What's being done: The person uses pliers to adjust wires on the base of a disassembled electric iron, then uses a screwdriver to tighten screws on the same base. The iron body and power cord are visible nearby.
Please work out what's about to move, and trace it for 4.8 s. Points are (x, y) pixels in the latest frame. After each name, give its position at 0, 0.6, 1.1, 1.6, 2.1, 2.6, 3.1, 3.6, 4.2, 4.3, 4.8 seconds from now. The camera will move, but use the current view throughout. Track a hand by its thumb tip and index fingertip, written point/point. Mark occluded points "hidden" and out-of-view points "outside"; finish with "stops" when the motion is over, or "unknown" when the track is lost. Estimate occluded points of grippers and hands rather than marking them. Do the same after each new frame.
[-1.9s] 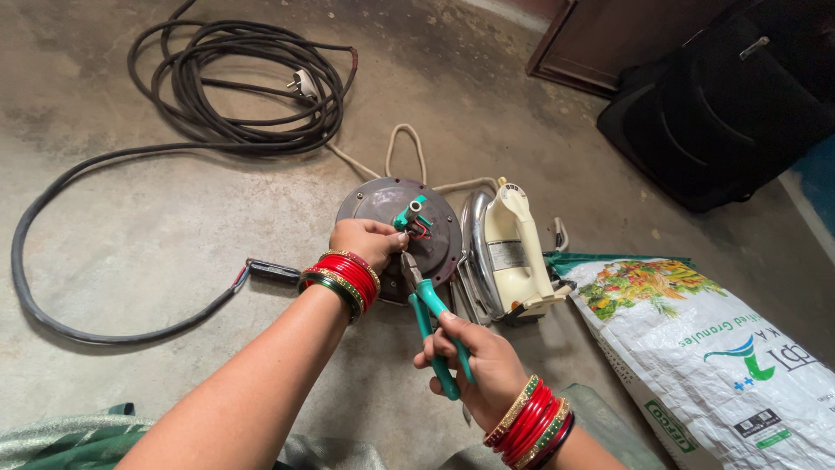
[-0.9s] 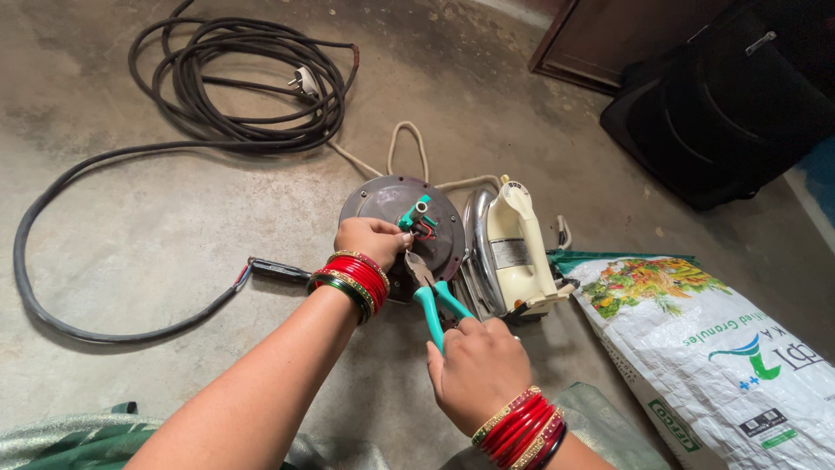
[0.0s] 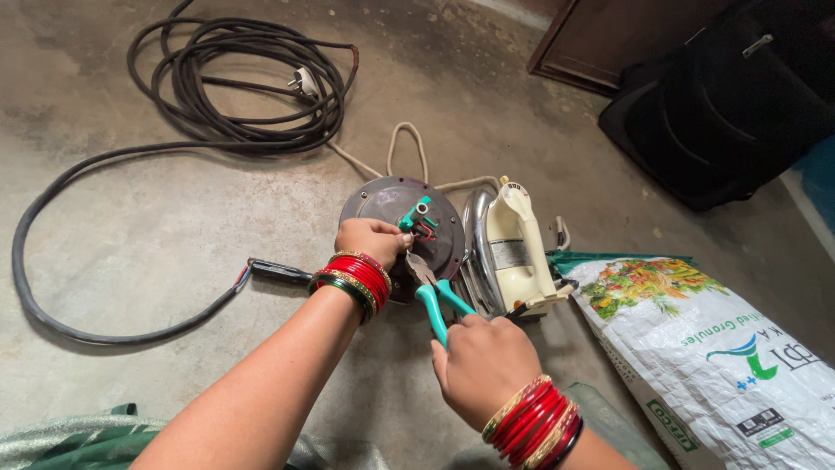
teal-handled pliers: (442, 311) (451, 347) (435, 319) (435, 317) (436, 314) (439, 312) (437, 309) (441, 309) (440, 310) (437, 309) (433, 312)
right hand: (433, 346)/(459, 355) (473, 348)/(471, 392) (458, 312)/(453, 359) (463, 306)/(450, 352) (470, 301)/(454, 350) (468, 302)/(460, 343) (465, 303)/(462, 345) (437, 334)/(457, 367) (429, 335)/(448, 371) (434, 338)/(456, 371) (432, 342)/(450, 378)

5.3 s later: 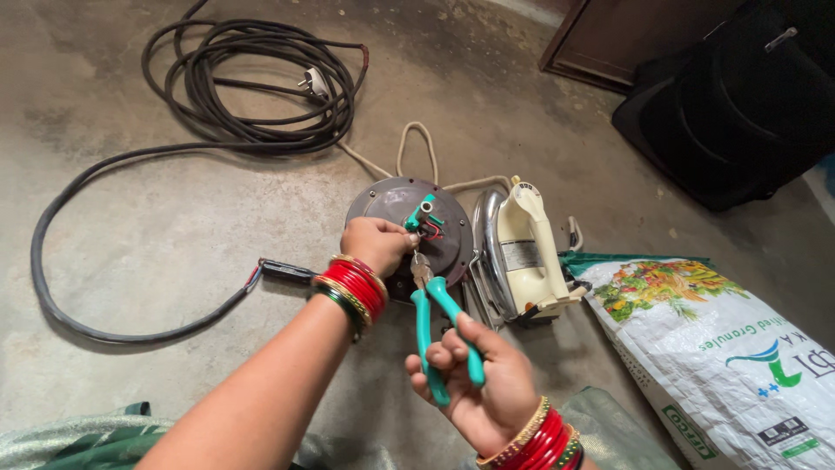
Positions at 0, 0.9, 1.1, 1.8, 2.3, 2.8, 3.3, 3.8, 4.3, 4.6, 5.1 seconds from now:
teal-handled pliers: (438, 317) (434, 325) (431, 325) (442, 321) (451, 339) (449, 324) stops
right hand: (466, 316)/(464, 352) (446, 310)/(450, 345) (454, 307)/(460, 346) (475, 305)/(470, 351) (478, 319)/(477, 365) (469, 309)/(468, 353) (465, 308)/(466, 347) (468, 309)/(467, 351) (460, 308)/(466, 350) (464, 310)/(471, 350) (465, 312)/(466, 351)

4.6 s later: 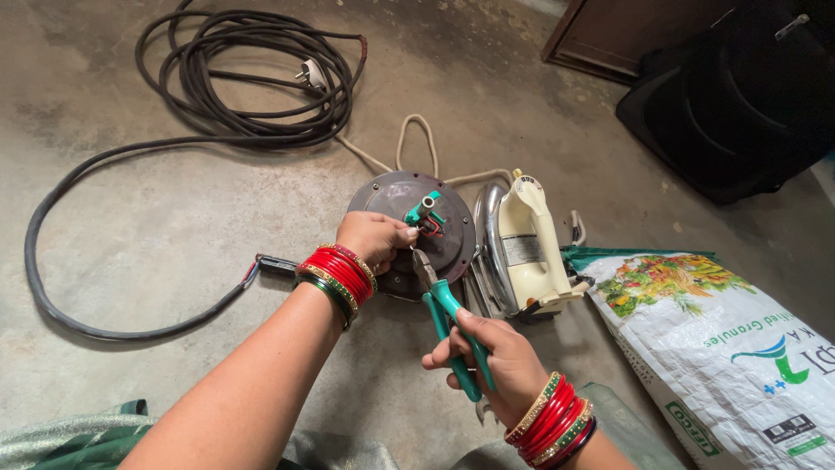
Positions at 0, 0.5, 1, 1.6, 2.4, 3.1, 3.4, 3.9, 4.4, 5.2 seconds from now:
teal-handled pliers: (447, 317) (448, 318) (449, 319) (450, 319) (451, 317) (445, 317) (427, 364) (444, 323) (443, 315) (442, 312)
right hand: (466, 307)/(472, 347) (467, 309)/(467, 349) (467, 309)/(468, 347) (466, 312)/(464, 343) (467, 310)/(464, 339) (444, 324)/(449, 363) (436, 386)/(444, 427) (469, 316)/(462, 358) (464, 308)/(458, 350) (463, 299)/(463, 343)

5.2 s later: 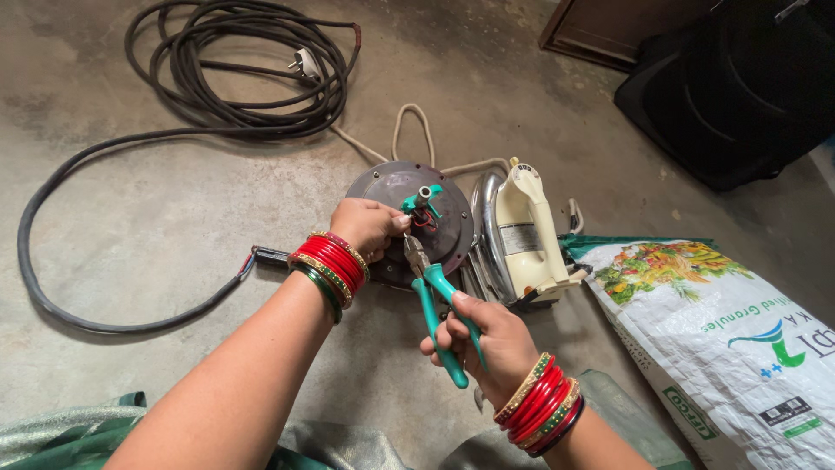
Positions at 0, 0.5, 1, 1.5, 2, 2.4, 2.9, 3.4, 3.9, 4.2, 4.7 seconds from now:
teal-handled pliers: (441, 302) (440, 304) (442, 308) (442, 310) (423, 359) (464, 323) (454, 320) (436, 315) (428, 302) (432, 302) (437, 304)
left hand: (407, 217)/(406, 223) (412, 222)/(405, 225) (415, 223)/(407, 225) (419, 226)/(409, 228) (411, 209)/(409, 213) (404, 223)/(405, 227) (399, 246)/(403, 243) (408, 241)/(418, 243) (352, 187)/(337, 165) (401, 235)/(398, 251) (395, 223)/(396, 230)
right hand: (461, 288)/(462, 332) (464, 293)/(470, 335) (458, 304)/(470, 342) (459, 306)/(453, 345) (446, 384)/(451, 434) (500, 316)/(481, 360) (480, 312)/(476, 354) (468, 300)/(465, 350) (463, 300)/(456, 341) (451, 300)/(430, 322) (460, 291)/(455, 332)

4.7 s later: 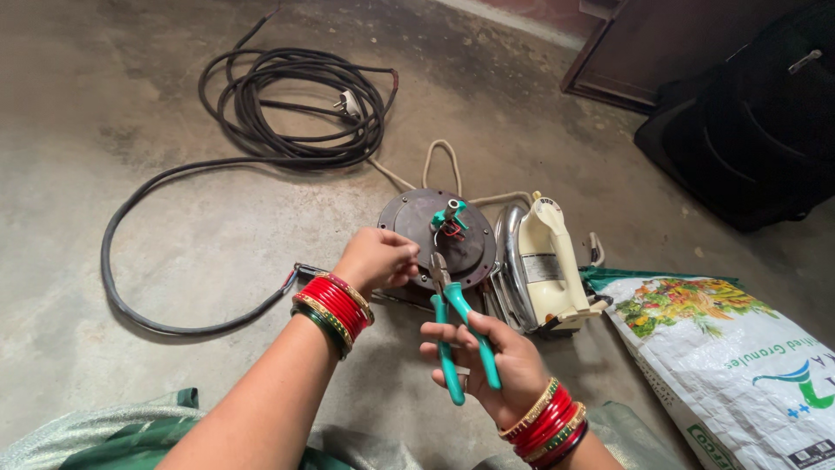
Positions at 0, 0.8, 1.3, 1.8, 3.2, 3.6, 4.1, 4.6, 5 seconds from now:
teal-handled pliers: (457, 320) (464, 312) (463, 316) (458, 319) (475, 311) (476, 311) (475, 311) (468, 310) (440, 282)
thin motor lead wires: (437, 232) (435, 238) (435, 241) (436, 242) (433, 226) (424, 228) (419, 224) stops
left hand: (418, 244)/(419, 251) (429, 241)/(421, 249) (430, 242)/(420, 250) (430, 243)/(424, 251) (424, 228)/(427, 221) (412, 225)/(414, 220) (404, 219)/(411, 216) (383, 205)/(388, 203) (376, 233)/(379, 216)
right hand: (479, 309)/(473, 346) (494, 301)/(487, 342) (490, 307)/(487, 348) (477, 313)/(477, 354) (490, 308)/(483, 343) (491, 306)/(483, 341) (490, 306)/(482, 342) (484, 309)/(478, 346) (445, 273)/(444, 308)

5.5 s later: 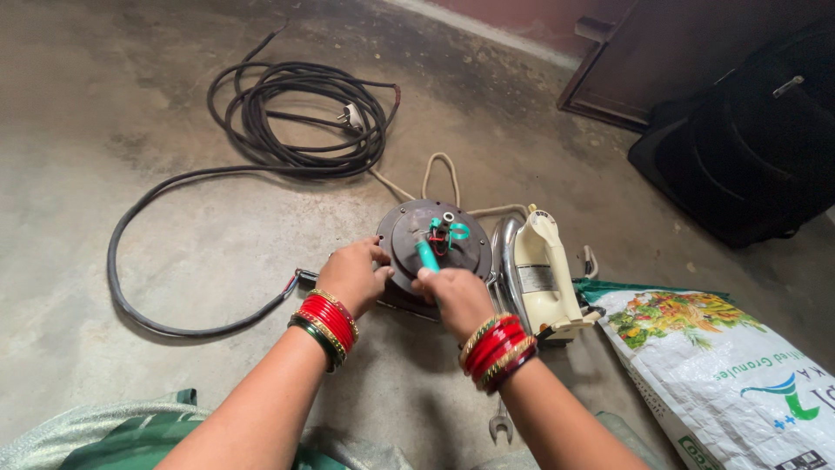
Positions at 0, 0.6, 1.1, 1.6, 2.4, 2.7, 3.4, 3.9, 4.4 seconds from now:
teal-handled pliers: (432, 268) (420, 280) (431, 285) (445, 285) (484, 290) (488, 294) (483, 298) (494, 287) (486, 295)
left hand: (392, 268)/(388, 261) (421, 260)/(420, 274) (427, 283)/(426, 294) (402, 286)/(391, 251) (409, 289)/(388, 258) stops
right hand: (424, 272)/(420, 291) (410, 284)/(408, 288) (454, 285)/(440, 306) (468, 288)/(449, 303) (511, 284)/(496, 305) (511, 280)/(499, 305) (511, 297)/(483, 300) (514, 285)/(501, 300) (508, 282)/(497, 307)

